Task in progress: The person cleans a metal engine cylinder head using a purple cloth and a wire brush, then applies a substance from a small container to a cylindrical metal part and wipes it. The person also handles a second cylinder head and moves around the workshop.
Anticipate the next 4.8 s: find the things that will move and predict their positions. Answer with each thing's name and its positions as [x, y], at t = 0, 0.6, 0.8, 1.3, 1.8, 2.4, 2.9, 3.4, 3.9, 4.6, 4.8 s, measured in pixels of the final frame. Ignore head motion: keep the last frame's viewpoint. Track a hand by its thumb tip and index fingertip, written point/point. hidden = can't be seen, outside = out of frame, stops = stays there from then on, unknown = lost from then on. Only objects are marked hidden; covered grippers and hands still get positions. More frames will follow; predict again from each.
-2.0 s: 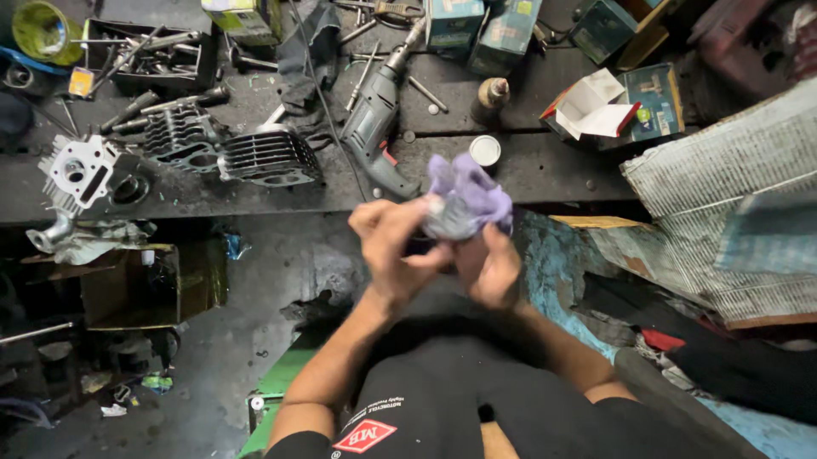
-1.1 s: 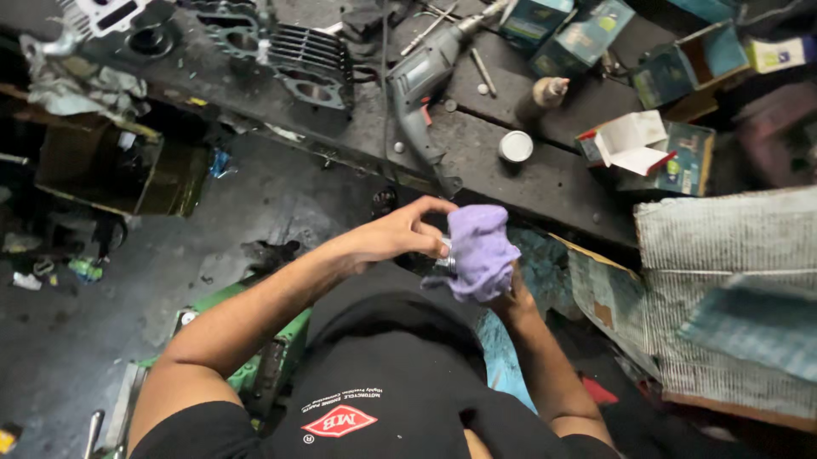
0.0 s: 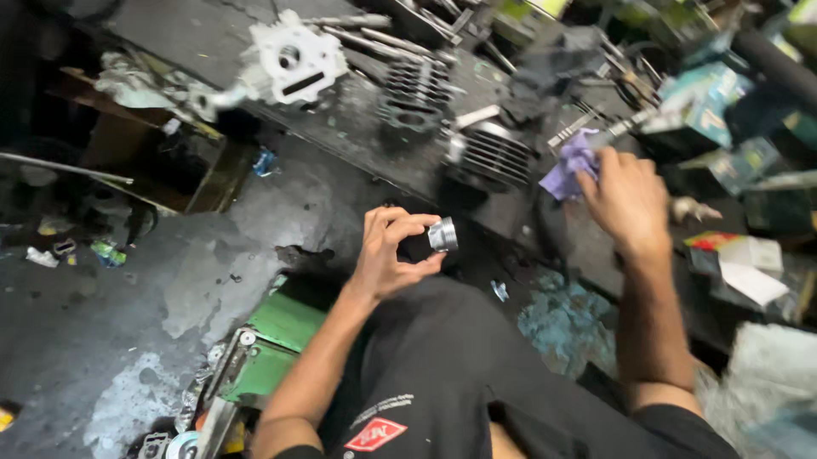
small shiny piston: [442, 235] [341, 145] [357, 135] [381, 126] [381, 120] hidden hidden hidden hidden hidden hidden
grey finned engine cylinder: [415, 93] [406, 102] [408, 130] [417, 131] [412, 121] [406, 125] [405, 123] [406, 119] [405, 123] [400, 122] [409, 123]
left hand: [440, 251]/[420, 228] [347, 162]/[316, 123] [357, 144]/[338, 121] [372, 130]/[362, 105] [396, 127]/[380, 107] [398, 132]/[398, 100] [395, 128]/[394, 95] [389, 123]/[394, 91] [383, 121]/[375, 90] [373, 111]/[370, 92] [361, 119]/[347, 100]
right hand: [574, 182]/[596, 168] [411, 116]/[379, 68] [436, 128]/[376, 134] [445, 136]/[390, 147] [441, 130]/[415, 117] [452, 243]/[440, 228] [465, 239]/[450, 224] [451, 254]/[442, 239] [476, 280]/[469, 266] [486, 292]/[479, 279] [541, 281]/[536, 271]

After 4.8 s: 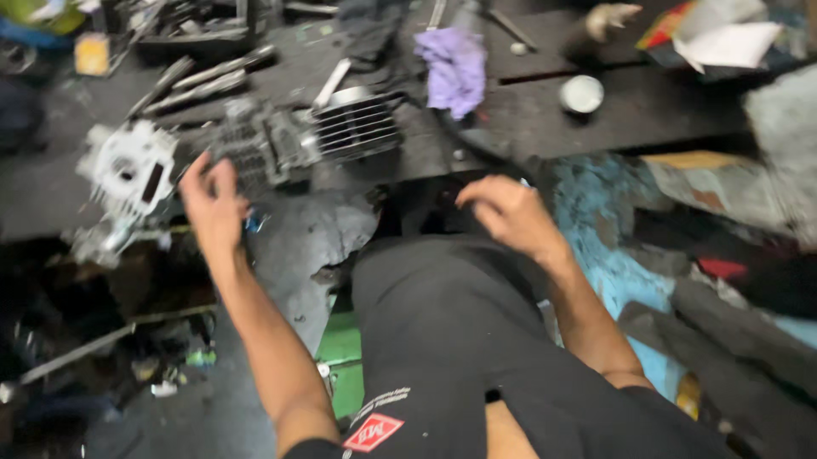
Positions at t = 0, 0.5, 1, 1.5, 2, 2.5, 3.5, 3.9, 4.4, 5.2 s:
purple cloth: [453, 69] [453, 69] [453, 69] [453, 69] [457, 70] [368, 201] [411, 235] [405, 193] [401, 238] [368, 222]
larger pale grooved piston: [581, 96] [576, 93] [437, 202] [397, 214] [378, 222] [357, 228] [311, 241] [371, 239] [379, 253] [369, 264]
left hand: [226, 169]/[206, 159] [320, 216]/[306, 215] [441, 235]/[405, 189] [397, 234]/[345, 201] [385, 244]/[332, 213] [404, 244]/[361, 205] [330, 259]/[254, 250] [375, 261]/[338, 237] [395, 270]/[340, 231] [378, 281]/[306, 279]
right hand: [480, 203]/[469, 197] [568, 116]/[580, 59] [455, 229]/[459, 156] [411, 241]/[399, 172] [466, 75]/[468, 61] [387, 231]/[363, 201] [417, 231]/[395, 203] [439, 175]/[389, 192] [400, 247]/[381, 219] [396, 245]/[375, 218]

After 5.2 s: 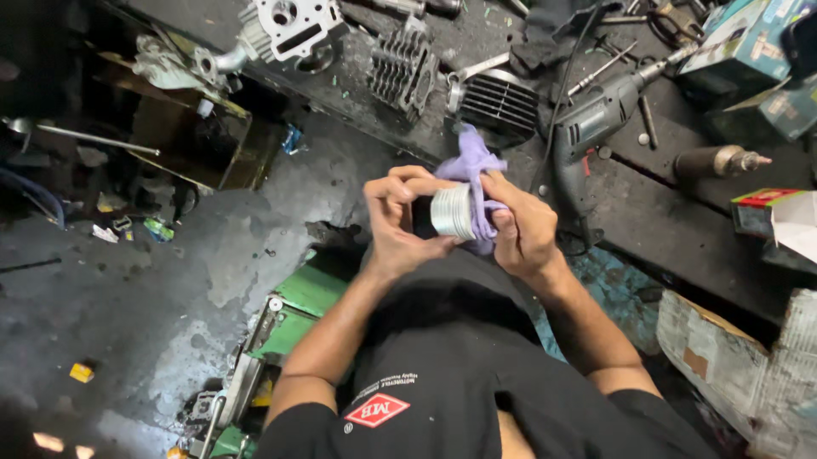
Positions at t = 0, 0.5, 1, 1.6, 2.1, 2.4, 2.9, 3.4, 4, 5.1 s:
purple cloth: [474, 179] [434, 255] [500, 168] [472, 170] [469, 205] [467, 238] [510, 197] [467, 201] [502, 235] [621, 117]
larger pale grooved piston: [453, 212] [403, 164] [509, 206] [455, 135] [468, 205] [468, 190] [461, 200] [468, 218] [477, 241] [443, 158]
black finned engine cylinder: [495, 105] [495, 105] [495, 105] [495, 105] [495, 105] [495, 105] [495, 105] [495, 105] [495, 105] [501, 138]
left hand: [453, 231]/[396, 189] [414, 183]/[352, 159] [495, 215]/[451, 188] [458, 161]/[404, 135] [459, 233]/[450, 170] [453, 218]/[446, 214] [455, 220]/[429, 178] [444, 221]/[449, 207] [458, 248]/[431, 254] [442, 162]/[421, 138]
right hand: [499, 206]/[488, 177] [474, 236]/[448, 223] [556, 160]/[501, 106] [496, 166]/[487, 149] [464, 232]/[483, 219] [478, 195]/[457, 188] [537, 168]/[541, 145] [477, 182]/[464, 161] [494, 249]/[492, 255] [499, 175]/[490, 168]

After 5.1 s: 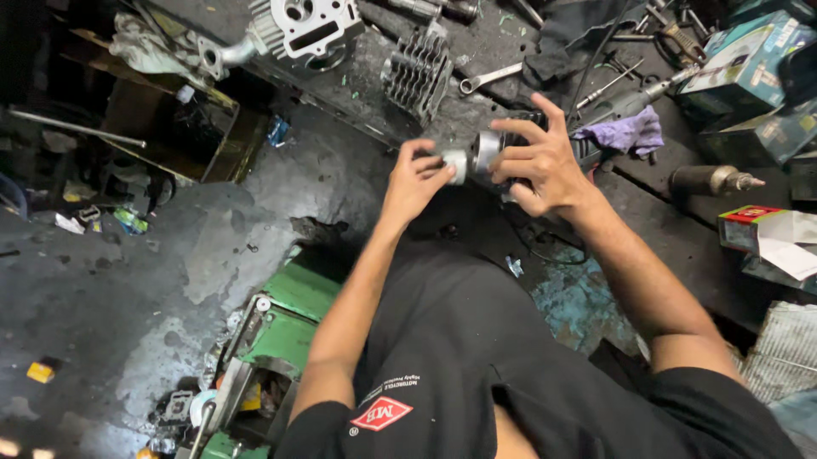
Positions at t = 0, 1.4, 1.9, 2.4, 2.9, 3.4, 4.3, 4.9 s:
left hand: [453, 170]/[431, 144] [506, 167]/[474, 131] [516, 160]/[496, 115] [507, 161]/[476, 120] [505, 163]/[473, 121] [497, 161]/[457, 126] [505, 159]/[466, 124] [509, 157]/[486, 118]
right hand: [516, 188]/[508, 180] [510, 197]/[542, 165] [506, 194]/[546, 157] stops

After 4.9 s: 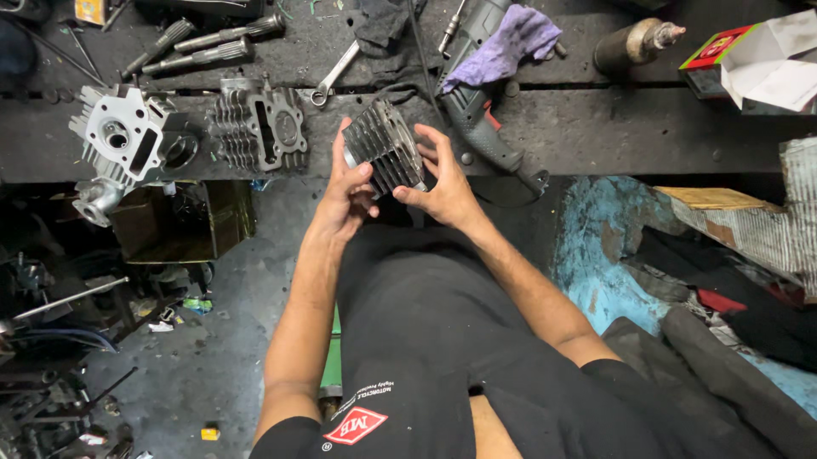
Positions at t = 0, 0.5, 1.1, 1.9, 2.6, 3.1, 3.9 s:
black finned engine cylinder: [383, 148] [381, 149] [379, 149] [380, 150] [381, 149] [381, 152] [345, 175]
left hand: [366, 167]/[345, 124] [366, 173]/[324, 148] [368, 169]/[318, 142] [367, 168]/[343, 129] [368, 170]/[344, 126] [367, 172]/[347, 124] [301, 210]/[336, 184]
right hand: [395, 195]/[421, 127] [395, 195]/[418, 127] [395, 196]/[418, 127] [396, 196]/[420, 127] [396, 196]/[421, 126] [394, 198]/[418, 126] [350, 270]/[325, 208]

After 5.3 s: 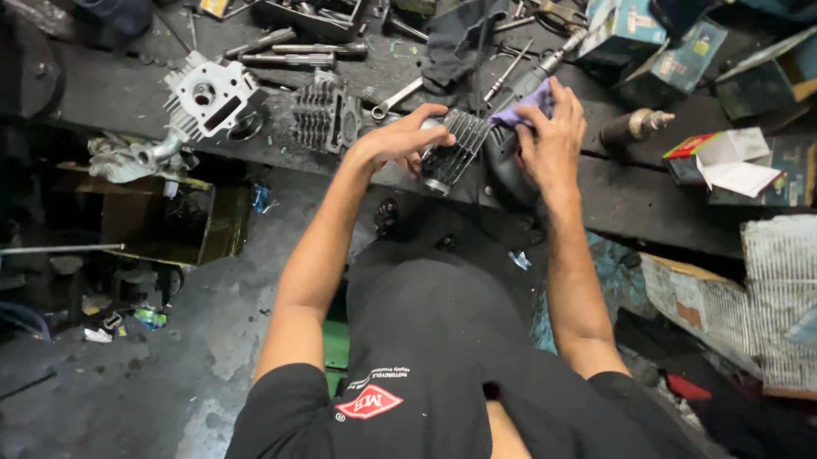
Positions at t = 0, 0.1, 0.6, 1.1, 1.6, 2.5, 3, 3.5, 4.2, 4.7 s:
purple cloth: [527, 107] [539, 103] [573, 184] [474, 250] [412, 243] [126, 286] [1, 440] outside outside outside
black finned engine cylinder: [453, 148] [443, 142] [450, 134] [437, 181] [237, 333] outside outside outside outside outside
left hand: [448, 139]/[442, 111] [443, 133]/[424, 98] [461, 169]/[441, 116] [444, 204]/[416, 163] [256, 335]/[216, 332] outside outside outside outside outside
right hand: [526, 128]/[527, 107] [543, 124]/[545, 112] [586, 169]/[591, 161] [470, 237]/[472, 248] [382, 258]/[370, 254] [82, 341]/[76, 343] outside outside outside outside

